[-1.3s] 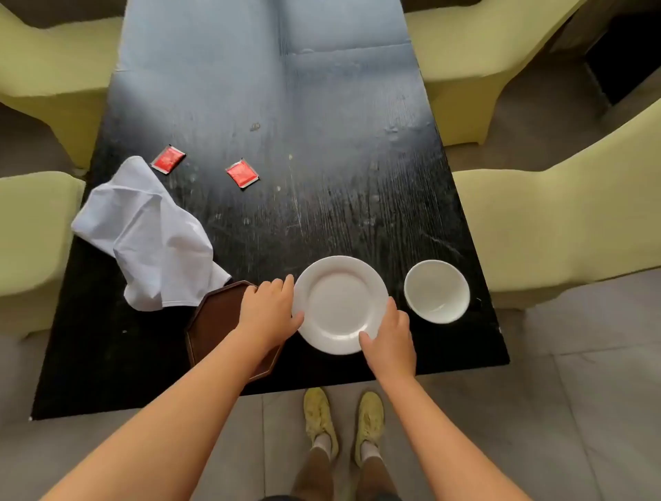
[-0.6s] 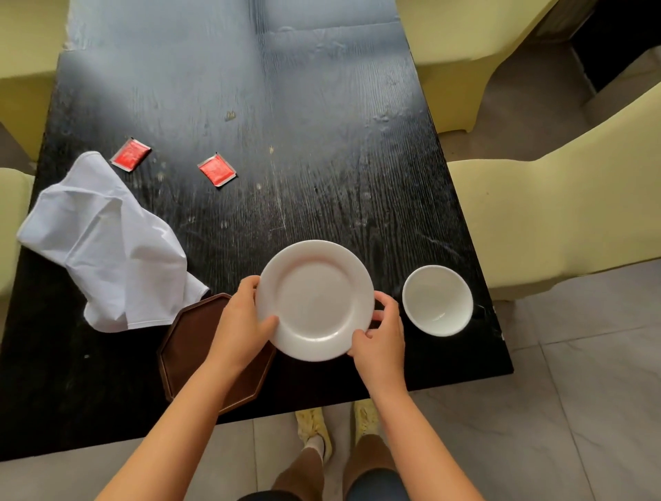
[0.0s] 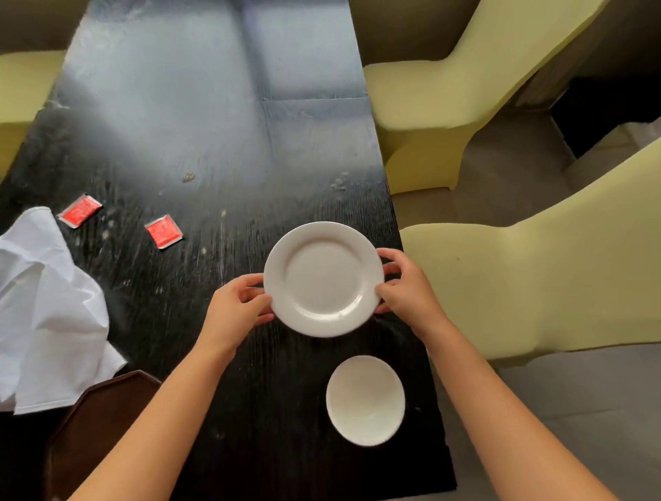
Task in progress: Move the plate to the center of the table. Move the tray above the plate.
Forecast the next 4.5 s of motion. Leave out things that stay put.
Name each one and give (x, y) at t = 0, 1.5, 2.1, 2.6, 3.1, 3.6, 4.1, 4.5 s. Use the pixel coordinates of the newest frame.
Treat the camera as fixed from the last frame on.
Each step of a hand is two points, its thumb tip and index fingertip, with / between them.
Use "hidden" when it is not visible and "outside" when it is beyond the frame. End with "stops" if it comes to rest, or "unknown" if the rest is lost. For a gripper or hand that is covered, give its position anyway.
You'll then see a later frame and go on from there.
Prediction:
white plate: (323, 279) (333, 260) stops
brown octagonal tray: (106, 444) (106, 444) (106, 444) (106, 444) (106, 444) (112, 447) (100, 438) (100, 371)
left hand: (271, 297)/(275, 275) (291, 282)/(283, 260) (243, 301)/(223, 272) (61, 457)/(43, 433) (59, 481)/(32, 442) (68, 483)/(56, 451) (37, 480)/(45, 436) (25, 404)/(26, 360)
right hand: (380, 290)/(372, 254) (378, 264)/(374, 248) (295, 270)/(302, 251) (154, 390)/(161, 356) (149, 415)/(133, 380) (166, 418)/(160, 391) (170, 398)/(153, 380) (189, 338)/(175, 309)

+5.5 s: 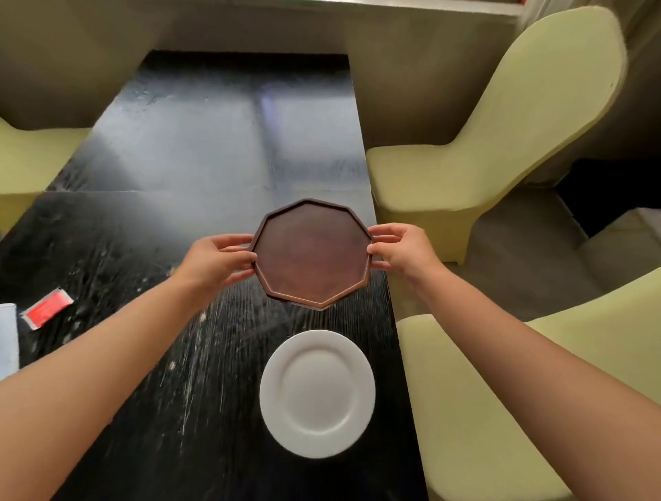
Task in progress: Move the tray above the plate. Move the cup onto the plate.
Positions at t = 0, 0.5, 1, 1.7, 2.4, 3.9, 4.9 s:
brown octagonal tray: (311, 253) (323, 271) (320, 278) stops
left hand: (255, 258)/(257, 239) (278, 279)/(277, 272) (279, 284)/(272, 278) (276, 278)/(274, 262) (278, 296)/(271, 292) outside outside/(258, 458)
right hand: (369, 252)/(367, 234) (366, 261)/(357, 249) (356, 262)/(358, 252) (360, 279)/(358, 268) (352, 288)/(355, 280) outside outside/(337, 453)

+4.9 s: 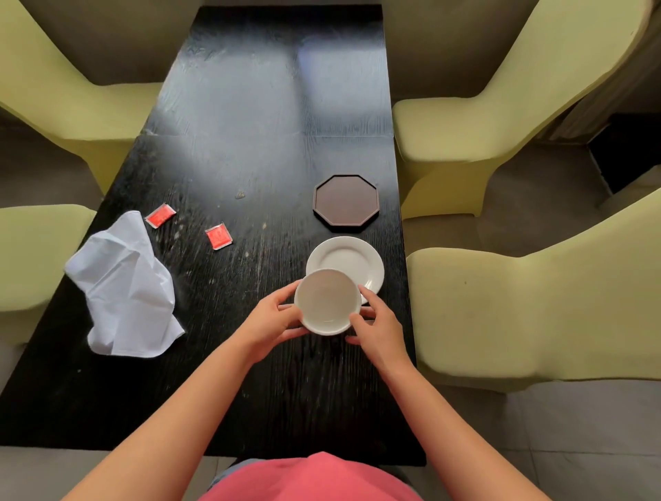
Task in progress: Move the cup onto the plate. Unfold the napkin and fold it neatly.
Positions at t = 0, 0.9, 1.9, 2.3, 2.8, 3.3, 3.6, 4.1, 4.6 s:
black and white cup: (328, 302) (344, 259) stops
left hand: (306, 317)/(312, 280) (324, 260)/(324, 250) (326, 265)/(325, 250) (319, 262)/(320, 257) (263, 236)/(250, 233) (97, 277)/(91, 260) (27, 286)/(31, 271) (86, 347)/(93, 323) (137, 353)/(139, 319)
right hand: (352, 313)/(357, 282) (360, 269)/(368, 250) (362, 272)/(369, 252) (368, 266)/(369, 258) (287, 232)/(293, 221) (144, 257)/(157, 244) (97, 266)/(114, 252) (119, 351)/(134, 325) (146, 334)/(145, 339)

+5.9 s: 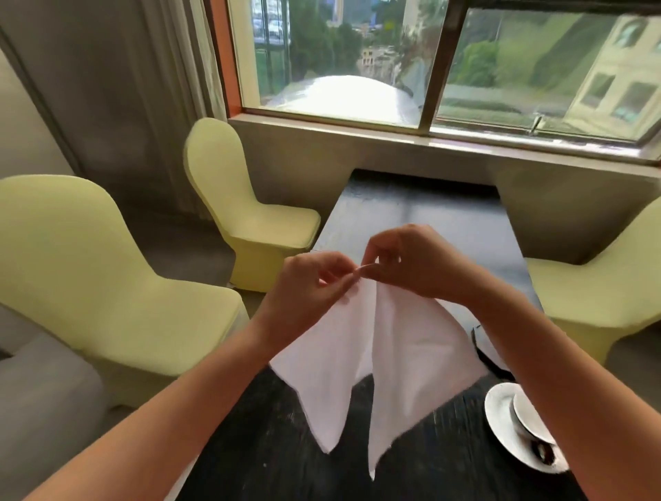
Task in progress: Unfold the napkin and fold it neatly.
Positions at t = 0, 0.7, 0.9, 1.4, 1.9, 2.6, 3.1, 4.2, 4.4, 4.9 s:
white cloth napkin: (372, 351) (368, 358) (386, 306) (403, 299) (373, 427) (366, 457) (363, 465) (362, 456) (363, 453) (365, 449)
left hand: (359, 276)/(362, 270) (304, 269)/(303, 273) (306, 205)/(306, 210) (284, 288)/(282, 291) (241, 487)/(249, 493) outside outside (347, 475)/(354, 449) (357, 443)/(360, 417) (343, 409)/(339, 379)
right hand: (356, 270)/(362, 268) (480, 294)/(490, 300) (515, 225)/(509, 225) (555, 306)/(557, 322) outside outside outside (355, 479)/(366, 455) (364, 444)/(374, 415) (398, 430)/(415, 404)

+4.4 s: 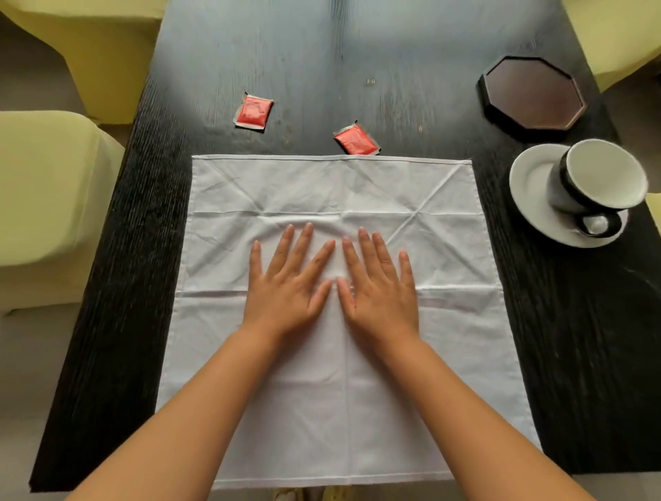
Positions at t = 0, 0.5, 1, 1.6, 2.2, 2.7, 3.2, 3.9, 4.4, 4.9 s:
white cloth napkin: (342, 293) (345, 289) (341, 290) (346, 281) (345, 293) (343, 296) (345, 338) (349, 314) (335, 282) (344, 280)
left hand: (329, 283)/(326, 245) (297, 242)/(280, 198) (312, 193)/(305, 156) (272, 294)/(252, 248) (200, 477)/(221, 434) (179, 447)/(189, 421) (139, 480)/(143, 473) (106, 300)/(101, 281) (159, 214)/(157, 203) (191, 209)/(194, 204)
right hand: (340, 279)/(348, 237) (389, 247)/(411, 205) (376, 186)/(392, 150) (408, 270)/(421, 229) (491, 463)/(464, 421) (523, 447)/(497, 420) (563, 452)/(570, 458) (598, 296)/(612, 300) (490, 221)/(492, 218) (480, 216)/(477, 212)

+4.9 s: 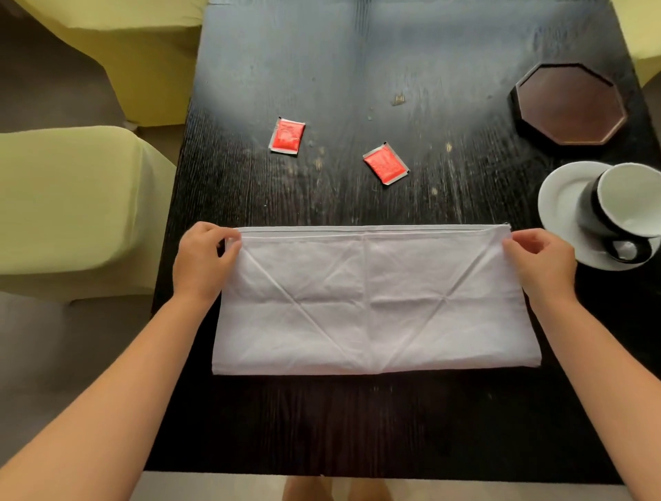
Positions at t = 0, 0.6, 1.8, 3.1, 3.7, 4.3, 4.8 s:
white cloth napkin: (372, 300) (366, 291) (363, 291) (367, 297) (370, 295) (358, 295) (299, 286)
left hand: (235, 238)/(236, 231) (231, 221)/(233, 222) (324, 320)/(315, 279) (375, 288)/(360, 241) (352, 274)/(342, 232) (266, 278)/(252, 240) (291, 230)/(297, 233)
right hand: (505, 241)/(502, 237) (509, 230)/(506, 227) (444, 309)/(464, 270) (493, 311)/(535, 281) (511, 345)/(528, 365) (475, 275)/(476, 262) (255, 322)/(254, 312)

